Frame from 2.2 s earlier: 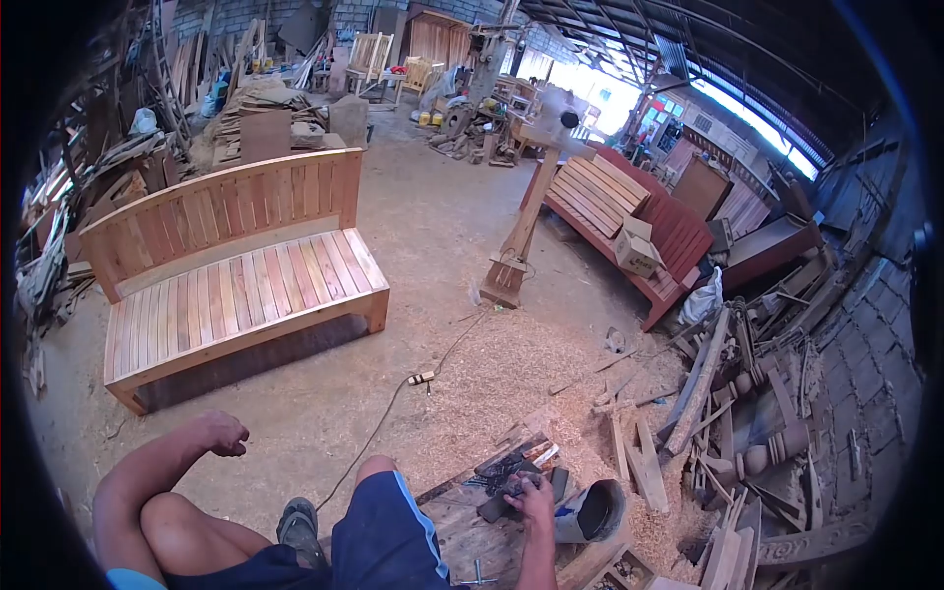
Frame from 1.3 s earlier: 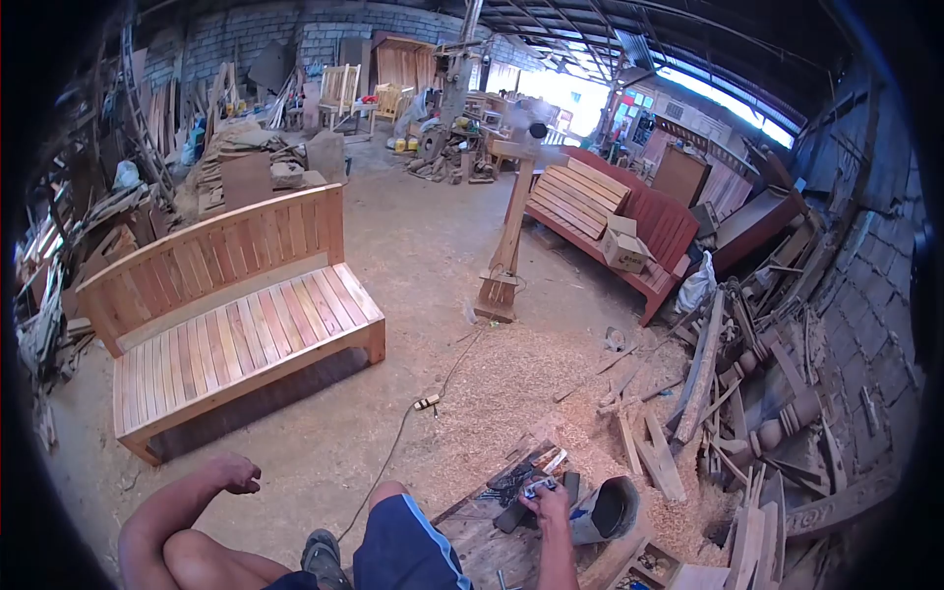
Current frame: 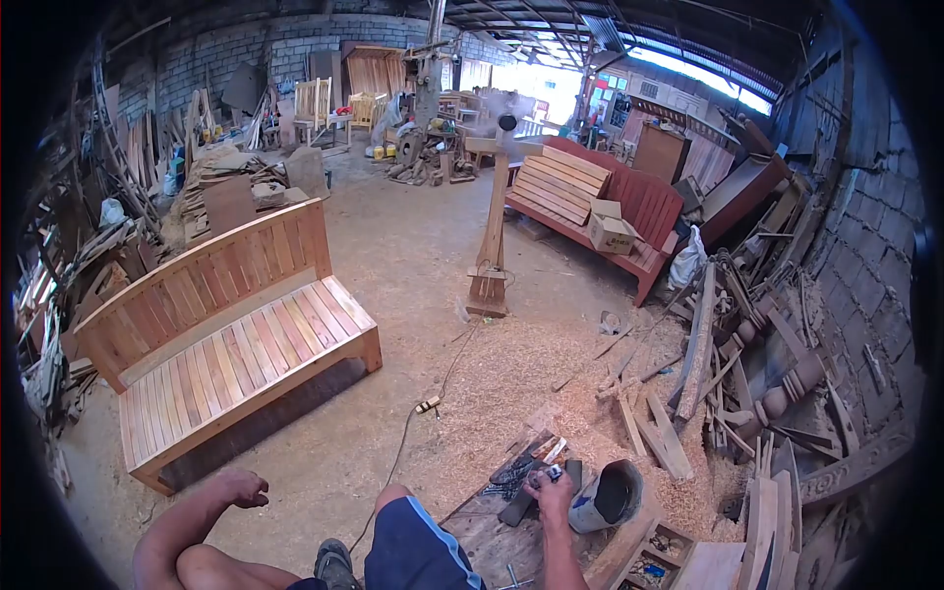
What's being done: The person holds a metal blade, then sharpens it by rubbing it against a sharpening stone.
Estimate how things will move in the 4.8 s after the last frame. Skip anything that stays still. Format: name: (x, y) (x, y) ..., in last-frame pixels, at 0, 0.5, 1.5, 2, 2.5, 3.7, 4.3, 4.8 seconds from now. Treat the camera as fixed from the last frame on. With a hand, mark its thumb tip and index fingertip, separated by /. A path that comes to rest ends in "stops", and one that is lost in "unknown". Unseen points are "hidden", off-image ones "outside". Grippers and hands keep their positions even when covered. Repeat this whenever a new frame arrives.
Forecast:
flat metal blade: (550, 475) (543, 477) (546, 488) (558, 457) (549, 456) (538, 482) (546, 467) (531, 488)
left hand: (269, 505)/(265, 491) (267, 505)/(263, 492) (265, 506)/(262, 493) (265, 505)/(262, 493) (265, 505)/(263, 494) (276, 499)/(274, 489) (274, 472)/(270, 460) (222, 402)/(218, 391)
right hand: (540, 474)/(541, 469) (545, 472)/(546, 466) (547, 478)/(547, 471) (547, 469)/(574, 445) (549, 466)/(564, 445) (533, 487)/(552, 468) (537, 478)/(556, 459) (532, 492)/(549, 469)

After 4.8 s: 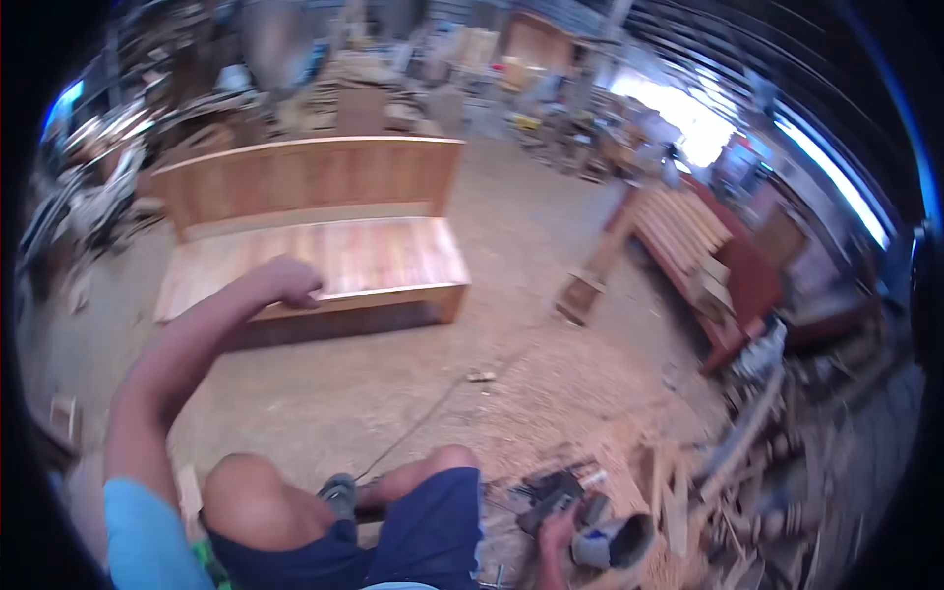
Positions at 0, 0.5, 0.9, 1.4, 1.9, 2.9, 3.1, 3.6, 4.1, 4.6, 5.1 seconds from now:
flat metal blade: (562, 504) (580, 487) (578, 492) (568, 499) (586, 487) (584, 489) (565, 499) (585, 492) stops
left hand: (312, 308)/(310, 294) (334, 356)/(333, 354) (321, 379)/(323, 378) (342, 396)/(341, 383) (348, 408)/(347, 395) (362, 425)/(362, 411) (368, 426)/(369, 412) (359, 426)/(359, 413) (359, 425)/(360, 411) (360, 431)/(359, 417) (353, 433)/(351, 421)

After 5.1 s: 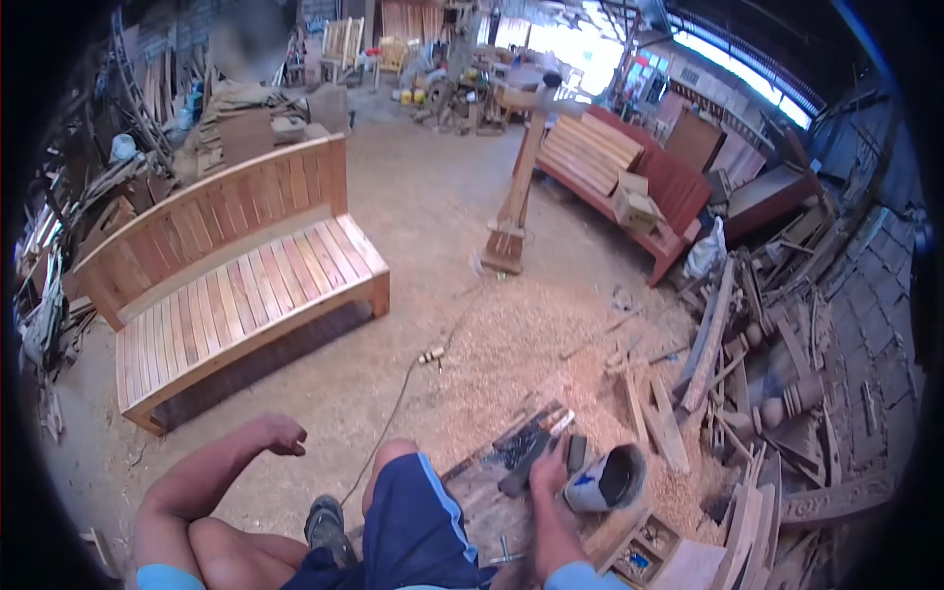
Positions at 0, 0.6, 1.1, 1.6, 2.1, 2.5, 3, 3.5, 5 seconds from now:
left hand: (304, 453)/(300, 442) (310, 455)/(303, 445) (309, 457)/(306, 445) (310, 457)/(305, 449) (307, 465)/(300, 455) (295, 448)/(291, 435) (284, 439)/(279, 430) (283, 446)/(279, 434) (231, 409)/(227, 403)

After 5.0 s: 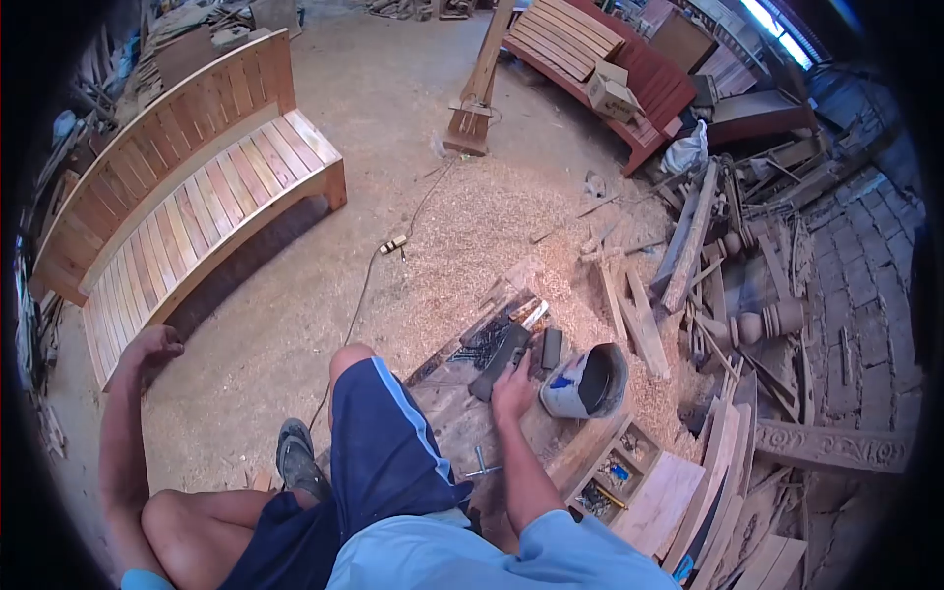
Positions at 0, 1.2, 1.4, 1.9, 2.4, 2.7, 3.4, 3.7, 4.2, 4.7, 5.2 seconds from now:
flat metal blade: (518, 357) (530, 337) (525, 344) (524, 335) (508, 349) (508, 350) (510, 359) (518, 349) (518, 352) (526, 341) (515, 357)
left hand: (176, 351)/(173, 345) (193, 358)/(188, 351) (195, 356)/(191, 350) (204, 359)/(201, 351) (206, 353)/(203, 348) (208, 360)/(206, 353) (212, 363)/(209, 354) (212, 364)/(207, 354) (217, 368)/(213, 358) (214, 373)/(208, 363) (217, 363)/(213, 354)

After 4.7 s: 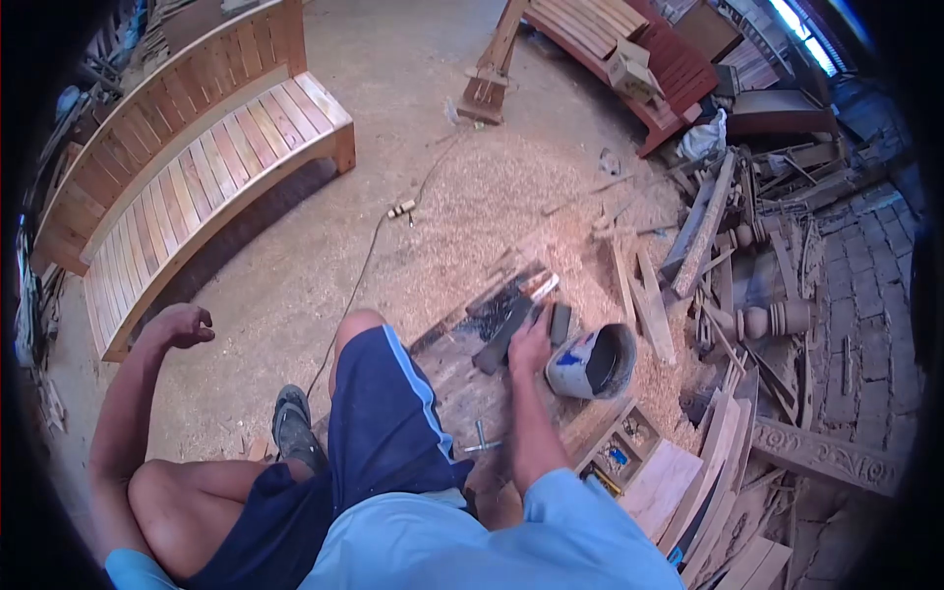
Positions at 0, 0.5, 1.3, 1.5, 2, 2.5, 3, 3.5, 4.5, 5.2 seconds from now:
flat metal blade: (535, 314) (523, 331) (534, 310) (514, 327) (529, 308) (522, 314) (515, 322) (537, 302) stops
left hand: (209, 339)/(204, 328) (213, 328)/(210, 318) (215, 339)/(213, 327) (221, 333)/(218, 321) (224, 343)/(219, 331) (225, 347)/(222, 335) (228, 344)/(225, 335) (230, 353)/(226, 339) (234, 354)/(231, 339) (244, 353)/(240, 340)
right hand: (526, 332)/(548, 316) (521, 327)/(544, 308) (528, 316)/(547, 300) (519, 317)/(536, 302) (520, 328)/(538, 308) (523, 314)/(540, 295) (513, 338)/(525, 317) (529, 322)/(546, 302) (521, 330)/(540, 311) (523, 324)/(542, 304)

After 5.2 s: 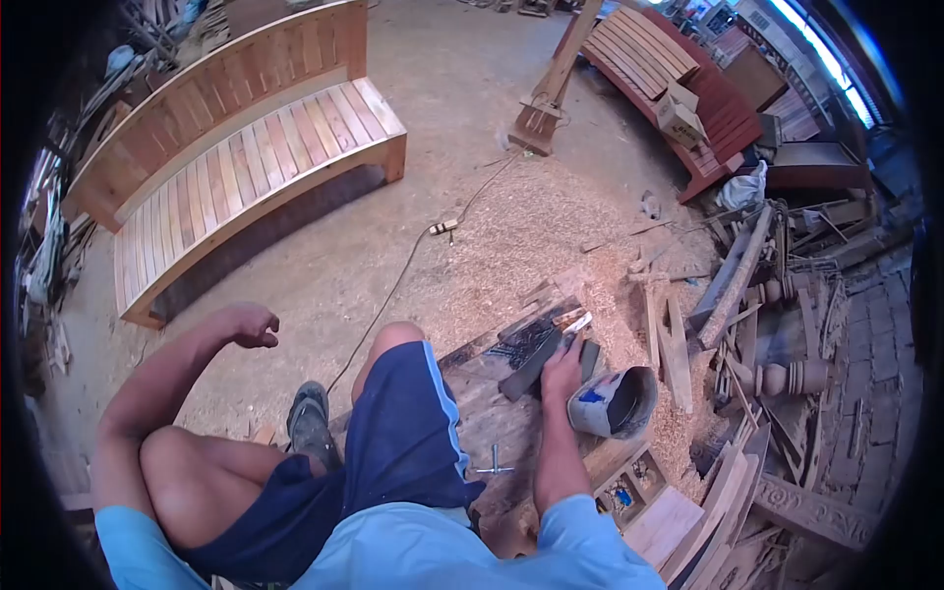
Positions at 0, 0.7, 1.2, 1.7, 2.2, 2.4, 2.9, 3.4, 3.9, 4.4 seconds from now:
flat metal blade: (566, 342) (550, 364) (533, 390) (409, 344) (330, 353) (318, 348) (311, 360) (321, 360) stops
left hand: (276, 343)/(273, 330) (296, 263)/(297, 238) (326, 272)/(326, 246) (337, 366)/(338, 321) (300, 359)/(299, 334) (292, 363)/(293, 347) (286, 371)/(293, 349) (286, 337)/(307, 327) (286, 329)/(287, 312) (288, 329)/(291, 315)
right hand: (554, 357)/(574, 340) (546, 372)/(566, 354) (531, 400)/(551, 375) (420, 354)/(418, 327) (350, 344)/(324, 339) (339, 355)/(331, 346) (339, 365)/(320, 341) (351, 369)/(339, 377) (349, 367)/(338, 376) (345, 369)/(331, 374)

